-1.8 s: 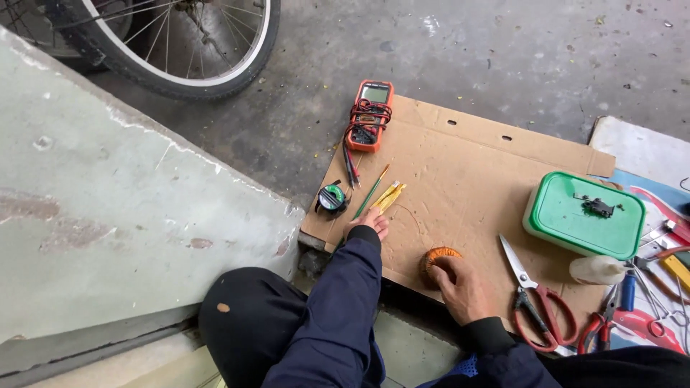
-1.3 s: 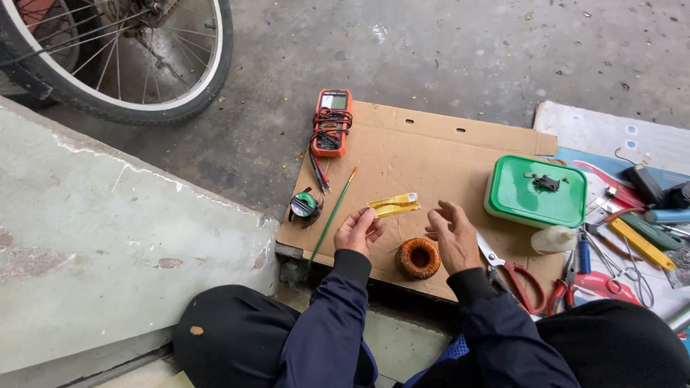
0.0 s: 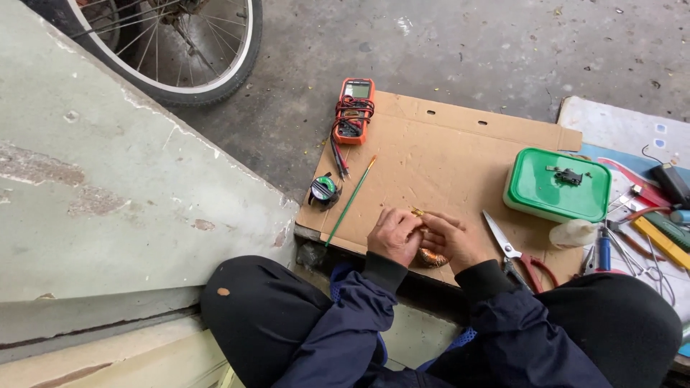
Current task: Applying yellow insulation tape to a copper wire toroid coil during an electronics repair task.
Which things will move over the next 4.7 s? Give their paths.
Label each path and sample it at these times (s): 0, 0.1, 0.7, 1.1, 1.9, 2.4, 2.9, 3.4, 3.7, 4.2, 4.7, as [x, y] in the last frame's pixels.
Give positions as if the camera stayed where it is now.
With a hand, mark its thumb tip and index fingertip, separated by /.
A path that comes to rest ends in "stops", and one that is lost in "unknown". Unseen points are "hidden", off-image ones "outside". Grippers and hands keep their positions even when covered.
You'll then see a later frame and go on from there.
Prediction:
copper wire toroid coil: [433, 257] [433, 257] [433, 257] [433, 257] [432, 251] [439, 232] stops
folded yellow insulation strip: [418, 216] [425, 217] [419, 231] [428, 233] [460, 243] [491, 263] [506, 242] [496, 226] [480, 228] [475, 234] [469, 230]
left hand: [420, 226]/[423, 222] [421, 231]/[427, 225] [418, 215]/[414, 210] [417, 213]/[414, 204] [426, 248]/[413, 238] [423, 231]/[431, 217] [451, 229]/[433, 227] [450, 230]/[434, 225] [450, 232]/[436, 226] [447, 237]/[431, 232] [449, 237]/[431, 234]
right hand: [431, 208]/[423, 214] [429, 219]/[427, 213] [423, 231]/[428, 213] [432, 231]/[433, 216] [461, 227]/[456, 221] [489, 240]/[483, 233] [516, 233]/[513, 227] [512, 226]/[524, 224] [497, 226]/[508, 222] [493, 233]/[501, 234] [481, 229]/[491, 229]

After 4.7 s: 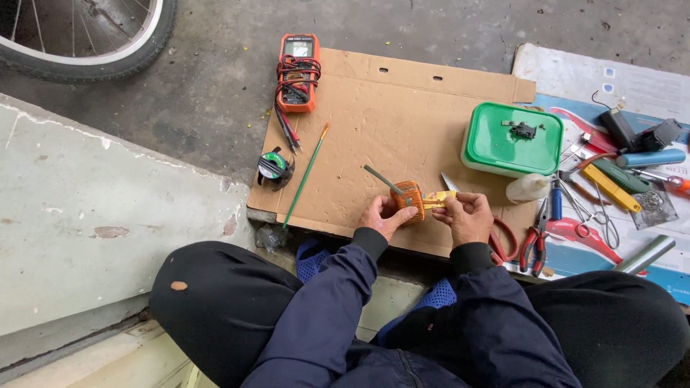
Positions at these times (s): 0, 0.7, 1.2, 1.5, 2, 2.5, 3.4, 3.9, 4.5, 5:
folded yellow insulation strip: [438, 199] [432, 196] [424, 202] [388, 212] [394, 219] [391, 216] [381, 212] [360, 204] [469, 172] [453, 183]
left hand: [417, 209]/[398, 206] [421, 210]/[398, 203] [414, 216]/[395, 206] [379, 205]/[379, 200] [395, 206]/[390, 208] [393, 206]/[388, 207] [372, 206]/[368, 211] [365, 198]/[357, 203] [420, 178]/[413, 175] [394, 203]/[391, 202]
right hand: [450, 197]/[459, 196] [431, 196]/[443, 188] [423, 199]/[423, 196] [391, 216]/[419, 200] [391, 222]/[422, 198] [392, 222]/[431, 198] [393, 226]/[413, 213] [394, 222]/[429, 189] [471, 170]/[477, 165] [462, 178]/[467, 173]

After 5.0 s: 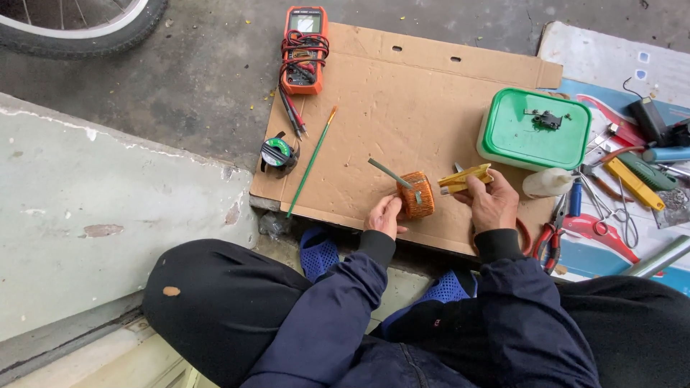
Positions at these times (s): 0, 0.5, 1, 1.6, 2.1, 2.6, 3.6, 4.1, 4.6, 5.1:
copper wire toroid coil: [416, 195] [416, 197] [414, 198] [418, 199] [417, 199] [418, 200] [408, 200] [405, 200] [402, 200] [414, 210]
folded yellow insulation strip: [465, 179] [449, 187] [440, 190] [441, 194] [438, 196] [436, 196] [392, 212] [384, 212] [357, 220] [333, 192]
left hand: [402, 197]/[398, 196] [406, 196]/[404, 194] [401, 196]/[404, 196] [410, 201]/[407, 199] [415, 209]/[411, 204] [407, 206]/[407, 204] [385, 208]/[388, 214] [379, 208]/[380, 210] [347, 219]/[347, 224] [313, 202]/[310, 208]
right hand: [475, 174]/[480, 169] [447, 186]/[457, 175] [430, 191]/[444, 183] [404, 224]/[449, 188] [407, 224]/[443, 190] [403, 222]/[436, 194] [390, 227]/[413, 210] [384, 226]/[410, 213] [385, 225]/[409, 213] [404, 230]/[432, 206]

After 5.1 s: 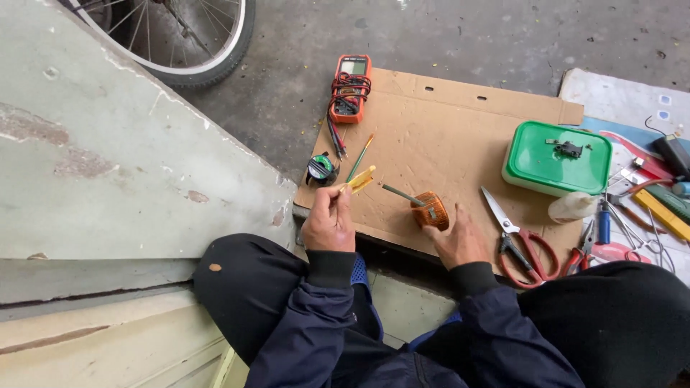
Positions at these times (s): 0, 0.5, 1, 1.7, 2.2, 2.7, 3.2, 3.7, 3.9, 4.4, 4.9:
folded yellow insulation strip: [359, 181] [371, 169] [377, 164] [408, 171] [405, 171] [402, 173] [406, 183] [410, 187] [407, 178] [396, 187] [393, 181]
left hand: [343, 188]/[340, 194] [354, 171]/[350, 170] [357, 178]/[359, 182] [406, 176]/[394, 162] [406, 184]/[401, 186] [419, 172]/[397, 169] [408, 170]/[396, 166] [410, 176]/[404, 175] [410, 178]/[405, 176] [388, 174]/[382, 175] [405, 182]/[395, 177]
right hand: [421, 229]/[447, 211] [403, 178]/[393, 169] [401, 179]/[392, 161] [417, 183]/[408, 185] [409, 190]/[412, 201] [415, 195]/[414, 197] [420, 190]/[412, 193] [410, 193]/[408, 191] [411, 193]/[411, 188] [401, 203]/[409, 178] [401, 200]/[409, 179]

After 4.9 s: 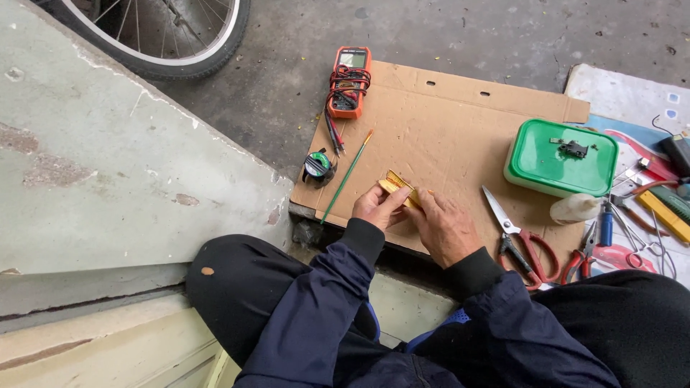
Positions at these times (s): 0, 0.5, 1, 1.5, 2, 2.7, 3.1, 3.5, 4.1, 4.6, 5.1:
folded yellow insulation strip: [400, 190] [397, 189] [405, 181] [400, 161] [405, 159] [417, 204] [428, 200] [439, 184] [447, 188] [467, 198] [484, 188]
left hand: [412, 191]/[401, 185] [413, 194]/[402, 187] [409, 182]/[402, 183] [397, 158]/[390, 163] [403, 157]/[396, 161] [409, 201]/[410, 202] [421, 195]/[420, 201] [441, 182]/[432, 180] [455, 172]/[445, 162] [481, 179]/[479, 169] [434, 222]/[409, 218]
right hand: [407, 210]/[416, 189] [411, 209]/[411, 193] [414, 208]/[425, 185] [439, 199]/[435, 204] [437, 204]/[436, 208] [439, 202]/[438, 198] [448, 198]/[445, 189] [442, 211]/[434, 191] [454, 203]/[446, 204] [461, 197]/[460, 192] [476, 185]/[482, 186]

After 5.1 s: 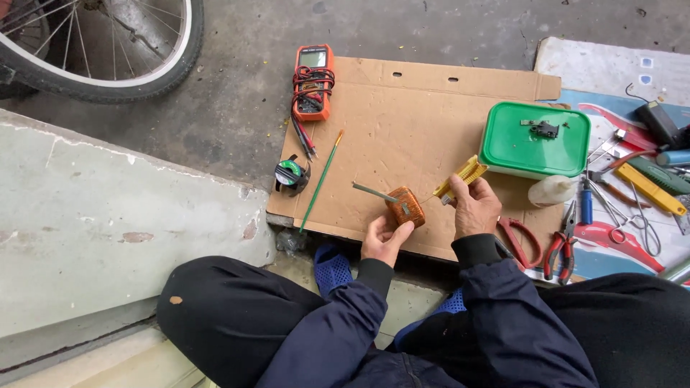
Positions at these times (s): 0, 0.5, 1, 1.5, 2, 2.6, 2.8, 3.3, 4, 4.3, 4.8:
copper wire toroid coil: [405, 208] [405, 211] [405, 212] [403, 211] [401, 210] [401, 210] [402, 210] [403, 211] [395, 214] stops
folded yellow insulation strip: [460, 179] [456, 180] [443, 198] [451, 194] [440, 198] [431, 198] [433, 199] [424, 202] [386, 216] [378, 223] [342, 225]
left hand: [413, 219]/[389, 215] [411, 218]/[398, 212] [414, 223]/[403, 217] [408, 221]/[400, 218] [404, 219]/[391, 216] [389, 217]/[391, 213] [390, 217]/[392, 213] [389, 217]/[387, 217] [391, 221]/[387, 217] [383, 225]/[378, 223] [342, 232]/[339, 222]
right hand: [452, 177]/[458, 177] [451, 173]/[459, 178] [435, 193]/[445, 198] [445, 186]/[457, 189] [434, 193]/[447, 195] [415, 199]/[428, 200] [416, 199]/[428, 200] [425, 194]/[425, 202] [387, 227]/[421, 202] [389, 233]/[420, 202] [388, 231]/[412, 206]

